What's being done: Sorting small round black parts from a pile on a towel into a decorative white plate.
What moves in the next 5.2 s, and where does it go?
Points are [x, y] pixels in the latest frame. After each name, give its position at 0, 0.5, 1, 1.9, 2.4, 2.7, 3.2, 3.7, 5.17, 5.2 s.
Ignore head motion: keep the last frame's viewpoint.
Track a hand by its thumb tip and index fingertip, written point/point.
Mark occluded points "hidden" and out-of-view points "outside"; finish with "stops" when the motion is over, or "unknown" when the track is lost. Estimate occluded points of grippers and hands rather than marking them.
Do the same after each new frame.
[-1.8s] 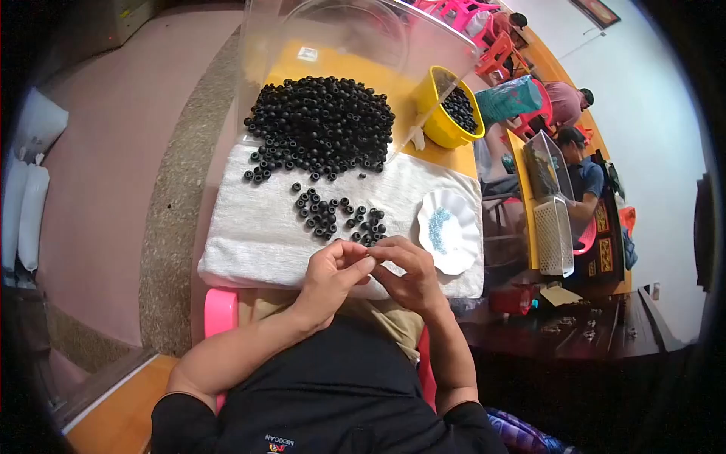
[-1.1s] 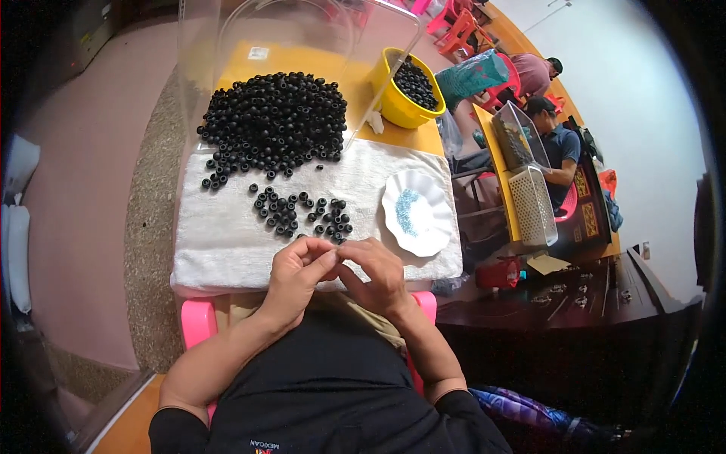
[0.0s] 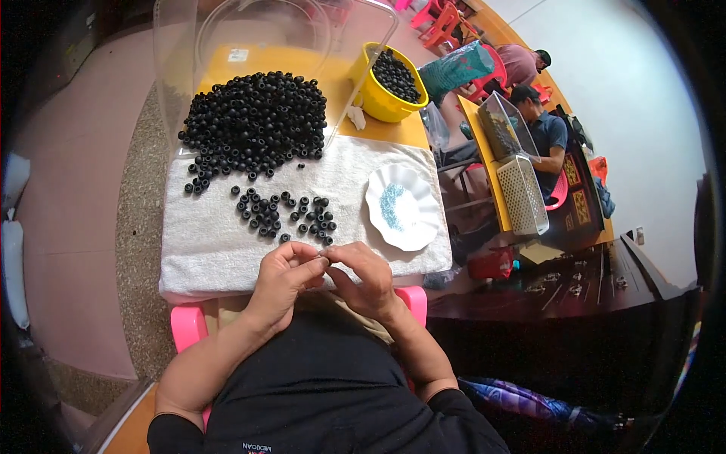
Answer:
small round black part: [321, 254] [323, 255] [325, 256] [331, 265] [331, 265] [332, 265] [333, 266] [336, 269] [336, 264] [335, 262]
left hand: [320, 262]/[318, 255] [321, 262]/[320, 256] [325, 265]/[324, 256] [329, 268]/[325, 263] [329, 268]/[325, 264] [331, 270]/[326, 263] [331, 269]/[326, 264] [334, 274]/[330, 268] [333, 268]/[329, 262] [332, 267]/[328, 261]
right hand: [330, 272]/[331, 253] [331, 271]/[332, 254] [330, 278]/[331, 255] [425, 231]/[423, 218] [419, 223]/[414, 221] [417, 222]/[416, 221] [420, 222]/[420, 218] [368, 263]/[364, 262] [343, 274]/[341, 265] [343, 273]/[341, 263]

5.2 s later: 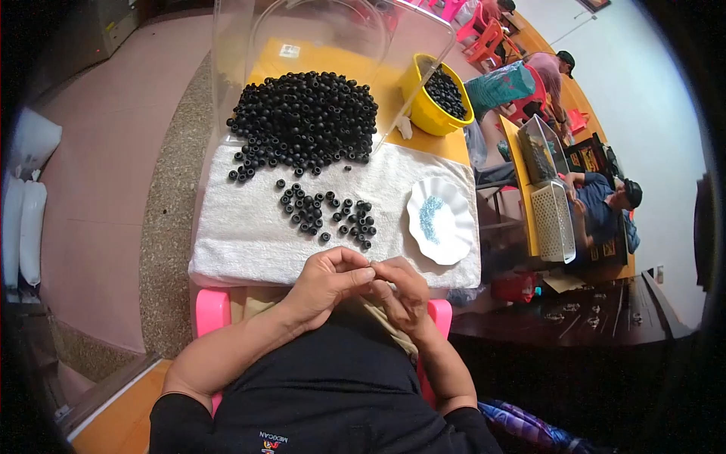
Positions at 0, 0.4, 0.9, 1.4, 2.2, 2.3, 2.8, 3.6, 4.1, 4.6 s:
small round black part: [372, 267] [368, 262] [370, 260] [363, 255] [368, 262] [368, 265] [366, 263] [368, 264] [364, 270] [369, 262]
tiny black insert: [347, 168] [347, 168] [357, 199] [369, 235] [370, 262] [371, 264] [368, 263] [368, 264] hidden hidden
right hand: [378, 278]/[377, 268] [362, 186]/[358, 178] [361, 182]/[356, 176] [378, 237]/[370, 232] [377, 261]/[371, 261] [378, 264]/[372, 264] [372, 268]/[372, 262] [365, 273]/[375, 256] [366, 276]/[373, 266] [370, 273]/[379, 258]

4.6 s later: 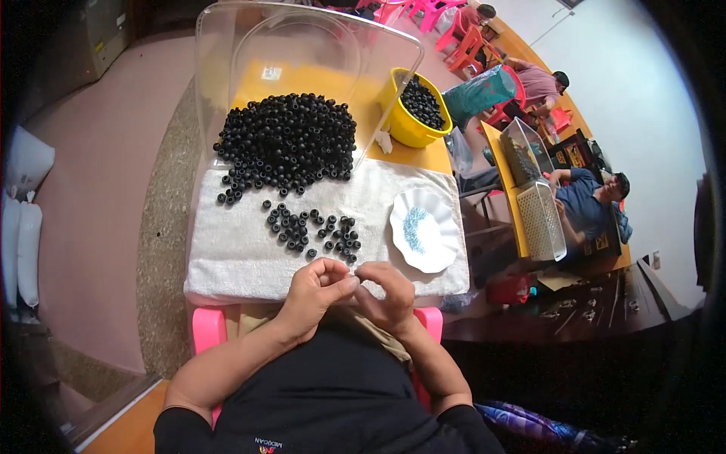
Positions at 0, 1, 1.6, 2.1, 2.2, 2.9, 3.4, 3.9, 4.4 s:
small round black part: hidden hidden hidden [333, 222] [332, 221] [347, 269] stops
right hand: [357, 285]/[364, 270] [402, 184]/[402, 179] [343, 225]/[338, 211] [343, 226]/[335, 219] [342, 226]/[336, 219] [348, 279]/[349, 263] [349, 284]/[353, 268] stops

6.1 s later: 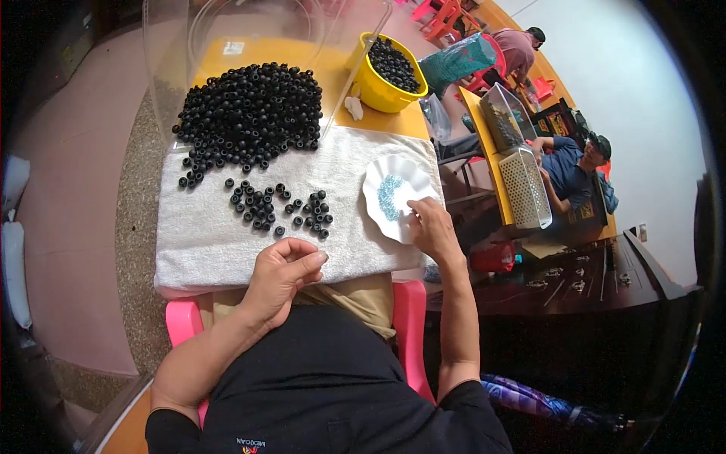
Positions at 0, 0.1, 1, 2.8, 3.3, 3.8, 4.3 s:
small round black part: [323, 253] [325, 255] [343, 267] [335, 257] [340, 267] stops
right hand: [414, 217]/[411, 206] [417, 216]/[412, 204] [346, 275]/[345, 268] [342, 259]/[341, 247] [330, 205]/[324, 197] [336, 204]/[331, 198] [324, 175]/[317, 165]

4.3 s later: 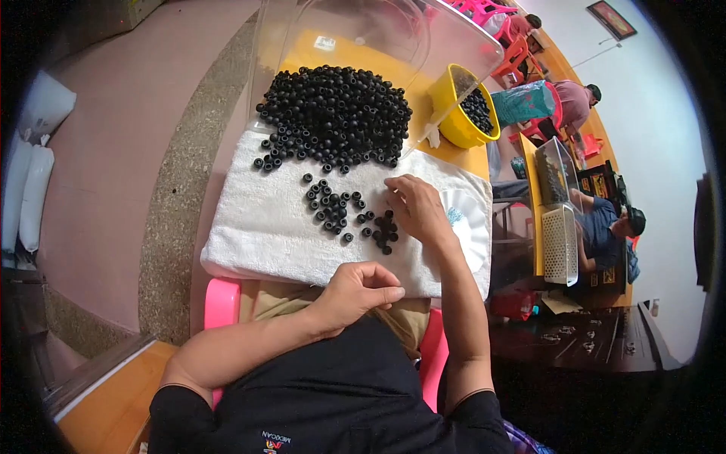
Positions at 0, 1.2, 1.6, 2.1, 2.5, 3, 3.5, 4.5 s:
tiny black insert: hidden hidden hidden hidden hidden hidden [387, 204] [400, 281]
right hand: [397, 194]/[392, 183] [383, 183]/[370, 171] [363, 170]/[358, 162] [363, 172]/[356, 163] [364, 177]/[355, 166] [365, 177]/[358, 168] [393, 212]/[390, 206] [405, 282]/[401, 276]

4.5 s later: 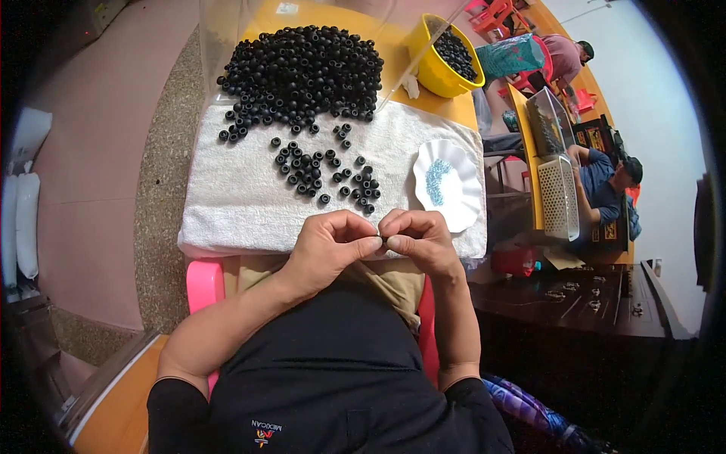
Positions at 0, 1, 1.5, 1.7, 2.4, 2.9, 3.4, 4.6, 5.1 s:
small round black part: [381, 239] [375, 235] [373, 234] [372, 232] [371, 237] [425, 178] hidden hidden hidden
right hand: [390, 242]/[386, 236] [381, 241]/[376, 234] [378, 245]/[386, 225] [372, 244]/[387, 222] [371, 250]/[382, 237] [429, 182]/[433, 175] [455, 106]/[457, 102] [346, 140]/[348, 134] [370, 154]/[366, 142]

